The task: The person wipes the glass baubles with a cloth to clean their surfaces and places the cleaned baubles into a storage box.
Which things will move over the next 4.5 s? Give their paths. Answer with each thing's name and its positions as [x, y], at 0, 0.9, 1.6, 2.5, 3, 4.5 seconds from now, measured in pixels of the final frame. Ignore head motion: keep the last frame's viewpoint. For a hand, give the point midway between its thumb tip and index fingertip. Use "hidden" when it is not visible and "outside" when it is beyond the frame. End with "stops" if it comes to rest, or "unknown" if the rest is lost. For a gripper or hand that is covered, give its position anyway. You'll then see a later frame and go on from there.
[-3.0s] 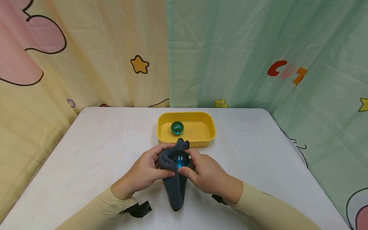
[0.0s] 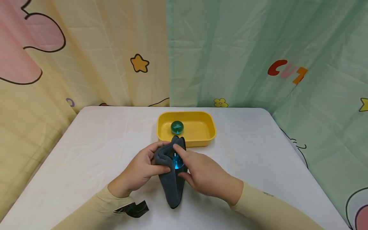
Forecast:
dark gray cloth: [170, 176] [169, 179] [170, 178] [153, 162] [108, 140] [132, 156]
blue glass bauble: [178, 161] [177, 162] [178, 162] [179, 147] [199, 122] [192, 128]
left hand: [171, 158] [170, 158] [170, 160] [148, 148] [112, 134] [148, 165]
right hand: [174, 161] [173, 163] [174, 164] [177, 146] [195, 122] [190, 129]

